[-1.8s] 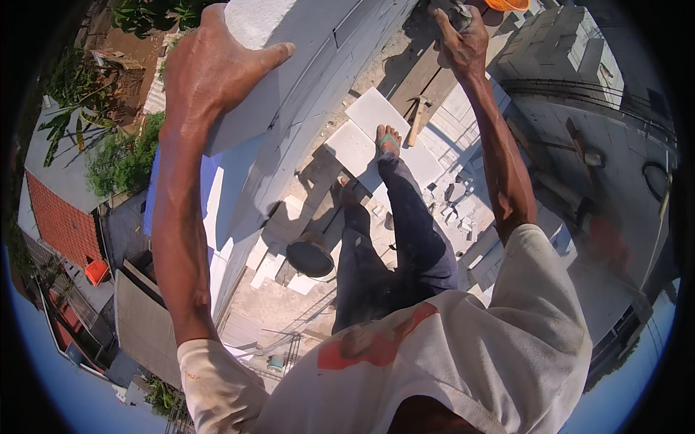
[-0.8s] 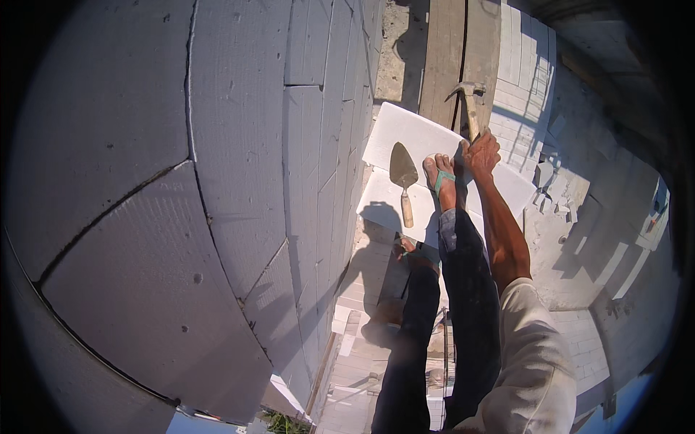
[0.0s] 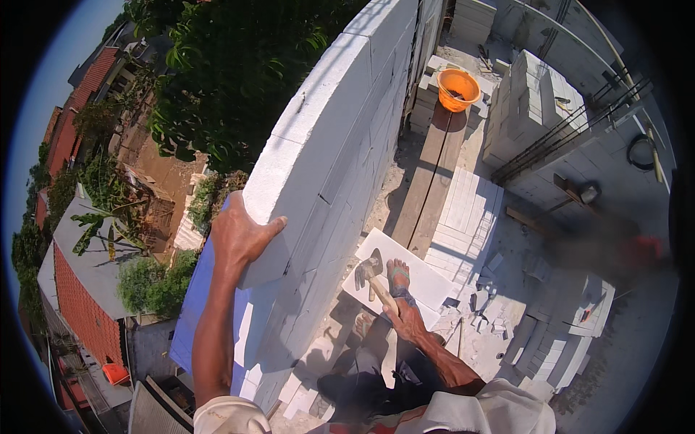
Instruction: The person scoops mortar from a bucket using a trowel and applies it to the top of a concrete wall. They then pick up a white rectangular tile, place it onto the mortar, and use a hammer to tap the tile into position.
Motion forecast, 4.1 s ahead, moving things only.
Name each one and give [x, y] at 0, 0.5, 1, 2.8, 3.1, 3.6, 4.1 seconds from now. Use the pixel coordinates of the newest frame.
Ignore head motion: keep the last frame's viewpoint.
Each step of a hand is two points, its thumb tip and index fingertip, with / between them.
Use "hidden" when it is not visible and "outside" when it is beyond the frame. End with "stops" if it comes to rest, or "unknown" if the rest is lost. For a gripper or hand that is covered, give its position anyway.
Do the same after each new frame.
claw hammer with wooden handle: [378, 288] [289, 359] [278, 350] [368, 47] [364, 41] [333, 98] [334, 111]
left hand: [280, 223]/[242, 204] [270, 200]/[261, 196] [270, 200]/[258, 197] [284, 217]/[254, 195] [284, 217]/[255, 196] [280, 217]/[257, 195] [284, 217]/[256, 186]
right hand: [384, 311]/[394, 305] [318, 362]/[328, 347] [301, 347]/[308, 333] [384, 97]/[375, 50] [373, 71]/[366, 40] [366, 128]/[352, 102] [363, 142]/[359, 121]

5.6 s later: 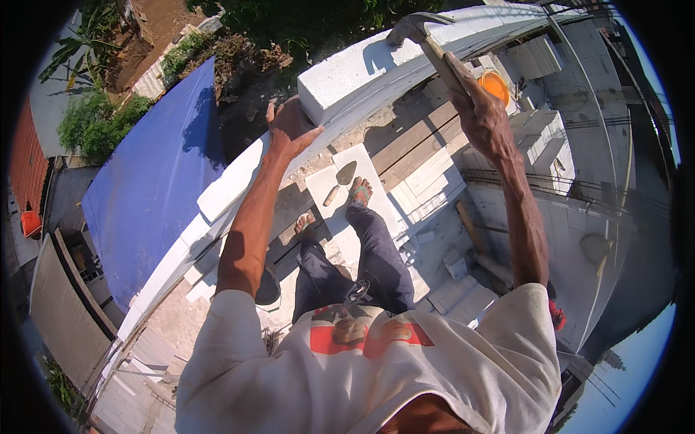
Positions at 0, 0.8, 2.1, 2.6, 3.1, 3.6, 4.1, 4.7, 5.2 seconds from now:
claw hammer with wooden handle: [437, 58] [491, 32] [442, 163] [407, 254] [375, 211] [266, 208] [291, 165] [370, 217] [371, 223]
left hand: [322, 130]/[305, 100] [397, 67]/[405, 36] [394, 65]/[388, 22] [380, 84]/[385, 45] [365, 93]/[368, 33] [368, 79]/[379, 29] [366, 77]/[380, 28] [351, 224]/[357, 199] [309, 277]/[289, 260]
right hand: [452, 95]/[453, 72] [491, 58]/[503, 33] [432, 177]/[435, 178] [397, 264]/[397, 266] [380, 234]/[390, 229] [295, 212]/[290, 201] [306, 193]/[308, 176] [364, 219]/[366, 225] [363, 229]/[370, 230]

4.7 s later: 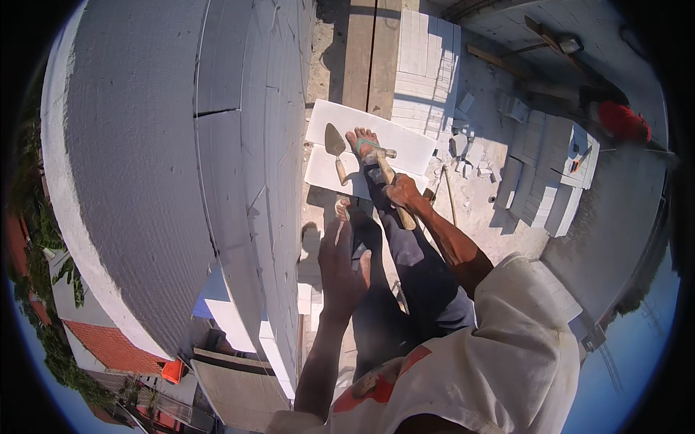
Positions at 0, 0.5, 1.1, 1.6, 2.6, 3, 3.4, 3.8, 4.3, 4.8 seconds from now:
steel trowel with wooden handle: [337, 149] [337, 149] [336, 150] [388, 138] [335, 269] [339, 271] [342, 261] [345, 281] [337, 250] [356, 78]
claw hammer with wooden handle: [390, 178] [402, 154] [398, 150] stops
left hand: [362, 258]/[343, 231] [380, 278]/[352, 274] [381, 275]/[353, 275] [395, 279]/[374, 276] [385, 266]/[392, 273] [383, 268]/[393, 276] [386, 267]/[395, 274] [385, 264]/[393, 267] [379, 284]/[371, 283] [354, 291]/[348, 289]
right hand: [385, 188]/[392, 189] [399, 169]/[407, 163] [334, 180]/[337, 170] [397, 147]/[405, 148] [341, 274]/[334, 265] [346, 272]/[342, 266] [346, 263]/[343, 259] [337, 281]/[342, 283] [363, 256]/[359, 237] [391, 137]/[422, 150]

